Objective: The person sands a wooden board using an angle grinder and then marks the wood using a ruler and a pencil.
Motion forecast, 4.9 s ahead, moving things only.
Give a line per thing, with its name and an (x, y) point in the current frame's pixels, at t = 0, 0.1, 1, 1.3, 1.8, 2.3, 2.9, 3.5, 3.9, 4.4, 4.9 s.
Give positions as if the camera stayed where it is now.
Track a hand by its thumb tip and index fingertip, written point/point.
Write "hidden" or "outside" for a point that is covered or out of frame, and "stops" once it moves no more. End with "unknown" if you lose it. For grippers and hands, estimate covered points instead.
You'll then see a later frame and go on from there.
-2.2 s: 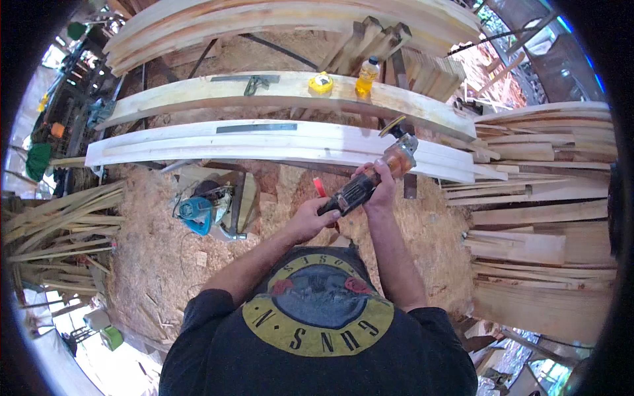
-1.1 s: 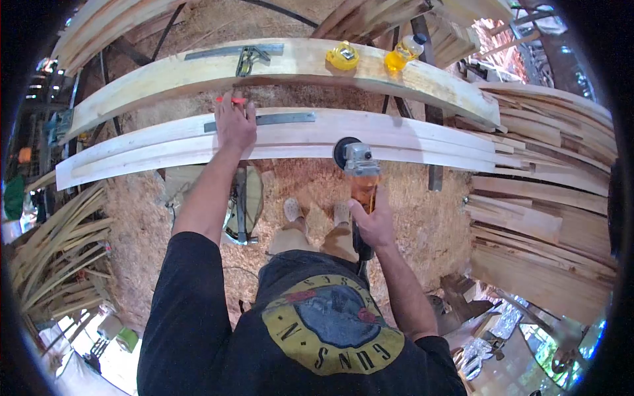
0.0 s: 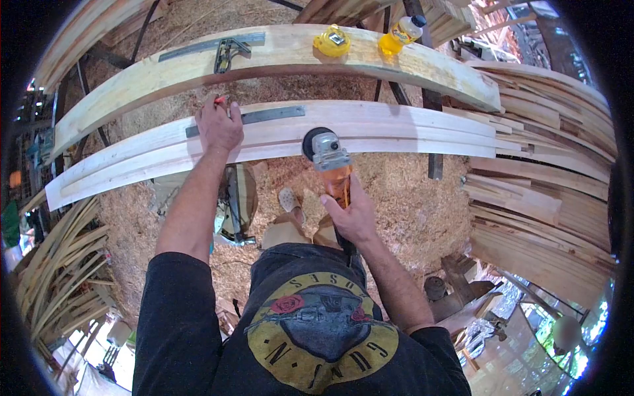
orange and black angle grinder: (335, 178) (333, 179) (341, 180) (336, 177) (376, 176) (404, 176) (386, 174) (377, 171) (440, 173) (421, 170) (470, 174)
left hand: (235, 105)/(224, 106) (235, 105)/(224, 106) (235, 105)/(224, 105) (234, 105)/(223, 105) (234, 105)/(223, 103) (233, 104)/(223, 99) (233, 106)/(221, 104) (232, 105)/(221, 98) (230, 105)/(220, 96) (223, 107)/(213, 97) (223, 106)/(212, 98)
right hand: (326, 197)/(341, 172) (324, 199)/(340, 173) (331, 195)/(344, 175) (325, 196)/(341, 173) (365, 190)/(379, 172) (392, 186)/(404, 174) (376, 187)/(392, 173) (368, 189)/(382, 169) (431, 181)/(441, 172) (417, 186)/(429, 169) (464, 179)/(471, 172)

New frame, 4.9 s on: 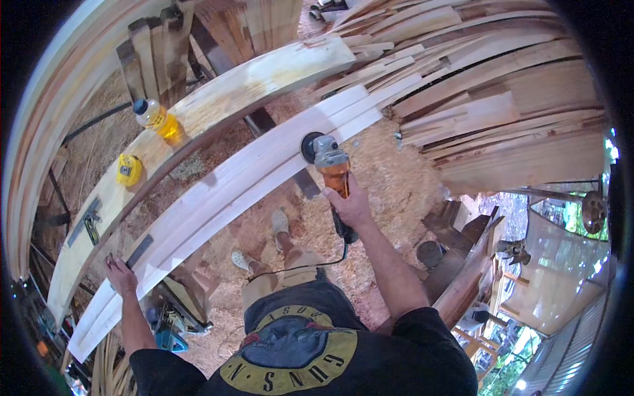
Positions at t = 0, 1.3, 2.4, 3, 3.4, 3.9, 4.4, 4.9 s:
orange and black angle grinder: (335, 176) (347, 166) (202, 267) (193, 273) (202, 266) (177, 323) (178, 379) (174, 381)
red carpenter pencil: hidden hidden (119, 299) (209, 324) (232, 323) (214, 354) (202, 377) (194, 393)
left hand: (116, 259)/(109, 255) (117, 259)/(109, 257) (132, 300)/(127, 291) (213, 324)/(228, 316) (241, 321)/(250, 308) (239, 339)/(226, 324) (217, 381)/(211, 378) (209, 384)/(206, 385)
right hand: (327, 190)/(338, 170) (338, 181)/(350, 167) (205, 290)/(207, 266) (187, 294)/(187, 278) (199, 301)/(185, 274) (190, 354)/(175, 334) (150, 260)/(141, 252) (134, 240)/(134, 234)

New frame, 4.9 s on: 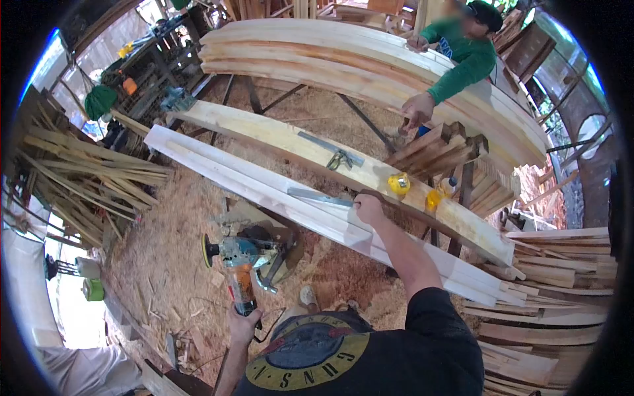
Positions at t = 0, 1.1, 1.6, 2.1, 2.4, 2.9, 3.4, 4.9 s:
orange and black angle grinder: (239, 271) (223, 325) (198, 388) outside outside hidden hidden hidden
red carpenter pencil: (232, 295) (227, 352) outside outside hidden hidden hidden (438, 278)
left hand: (261, 310)/(251, 306) (256, 349)/(246, 351) outside outside outside outside (222, 386)/(211, 382) (336, 172)/(337, 155)
right hand: (352, 205)/(355, 203) (414, 176)/(409, 175) (356, 296)/(356, 297) (340, 323)/(342, 326) (319, 324)/(321, 328) (319, 335)/(325, 331) (329, 338)/(332, 336) (428, 275)/(428, 270)

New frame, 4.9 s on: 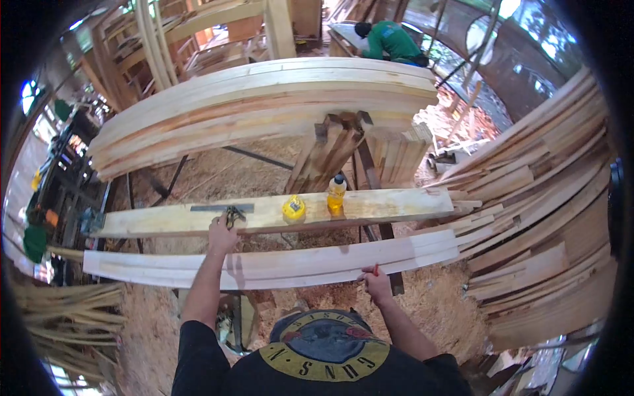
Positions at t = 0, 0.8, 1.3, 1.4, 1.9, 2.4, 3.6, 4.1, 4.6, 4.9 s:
red carpenter pencil: (376, 271) (355, 283) (342, 253) (341, 251) (344, 253) (300, 244) (313, 264) stops
steel ruler blade of combination square: (222, 208) (222, 193) (246, 222) (253, 229) (277, 242) (290, 260) (275, 256) (286, 255) (291, 257) (291, 253)
dark combination square head: (233, 216) (222, 200) (223, 240) (229, 246) (244, 257) (259, 257) (247, 252) (266, 255) (271, 257) (272, 254)
left hand: (233, 230)/(226, 214) (227, 204)/(219, 191) (218, 233)/(231, 226) (225, 239)/(240, 233) (239, 249)/(258, 247) (257, 249)/(274, 256) (244, 245)/(260, 252) (265, 247)/(272, 253) (273, 247)/(278, 256) (274, 244)/(280, 255)
right hand: (365, 275)/(362, 269) (348, 286)/(351, 284) (333, 241)/(327, 238) (332, 234)/(325, 232) (335, 237)/(323, 241) (286, 251)/(290, 259) (295, 269)/(299, 274) (298, 268)/(302, 275) (302, 270)/(305, 275) (303, 269)/(308, 273)

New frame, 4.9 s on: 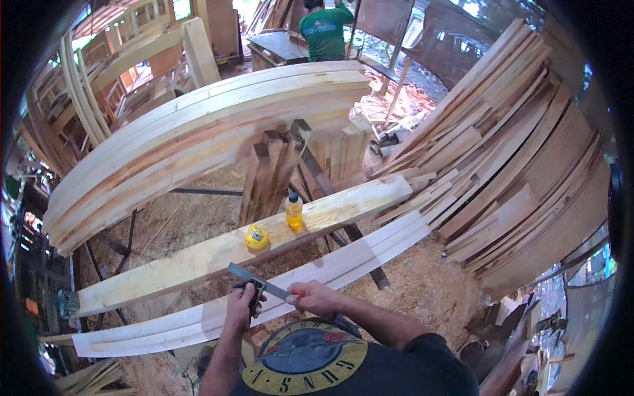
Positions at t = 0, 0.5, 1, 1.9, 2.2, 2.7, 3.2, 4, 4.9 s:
red carpenter pencil: (297, 293) (298, 294) (304, 296) (314, 298) (295, 309) (297, 314) (300, 312) (313, 289) (332, 282)
steel ruler blade of combination square: (269, 287) (268, 288) (271, 293) (278, 297) (280, 305) (280, 307) (299, 314) (326, 305) (341, 301)
dark combination square head: (251, 292) (248, 293) (230, 291) (230, 292) (255, 311) (251, 314) (246, 310) (221, 285) (216, 251)
left hand: (250, 283)/(259, 292) (248, 283)/(253, 290) (229, 282)/(235, 289) (224, 287)/(233, 294) (271, 316)/(273, 309) (267, 318)/(267, 313) (251, 310)/(256, 315) (224, 282)/(231, 287) (222, 256)/(209, 253)
right hand: (287, 299)/(292, 301) (287, 299)/(293, 301) (293, 304)/(302, 306) (301, 306)/(304, 306) (277, 317)/(287, 312) (280, 319)/(287, 313) (284, 318)/(276, 310) (297, 295)/(292, 292) (317, 285)/(314, 286)

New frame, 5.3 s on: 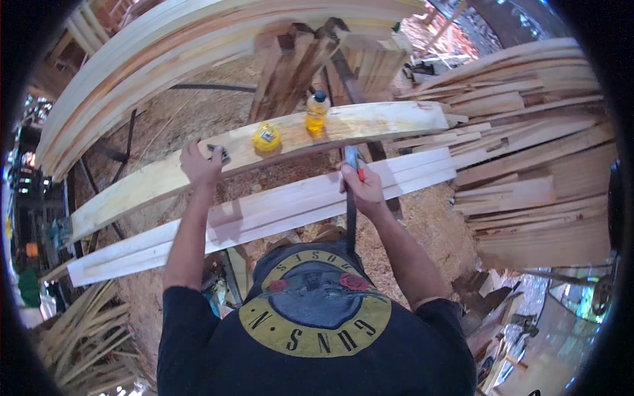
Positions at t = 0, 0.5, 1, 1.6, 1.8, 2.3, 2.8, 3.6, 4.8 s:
red carpenter pencil: (361, 174) (396, 154) (444, 170) (443, 163) (442, 161) (443, 163) (442, 166) (470, 176) (455, 179)
steel ruler blade of combination square: (352, 201) (356, 172) (406, 184) (418, 174) (418, 171) (418, 172) (410, 171) stops
left hand: (219, 147)/(202, 139) (325, 200)/(324, 207) (376, 197)/(371, 197) (404, 183)/(400, 175) (401, 183)/(400, 172) (394, 180)/(396, 171) (394, 181)/(397, 171) stops
right hand: (345, 165)/(338, 169) (380, 139)/(371, 147) (433, 166)/(432, 179) (436, 166)/(434, 170) (437, 164)/(435, 167) (441, 166)/(435, 166) (440, 166)/(435, 166) (479, 173)/(469, 169) (446, 172)/(447, 169)

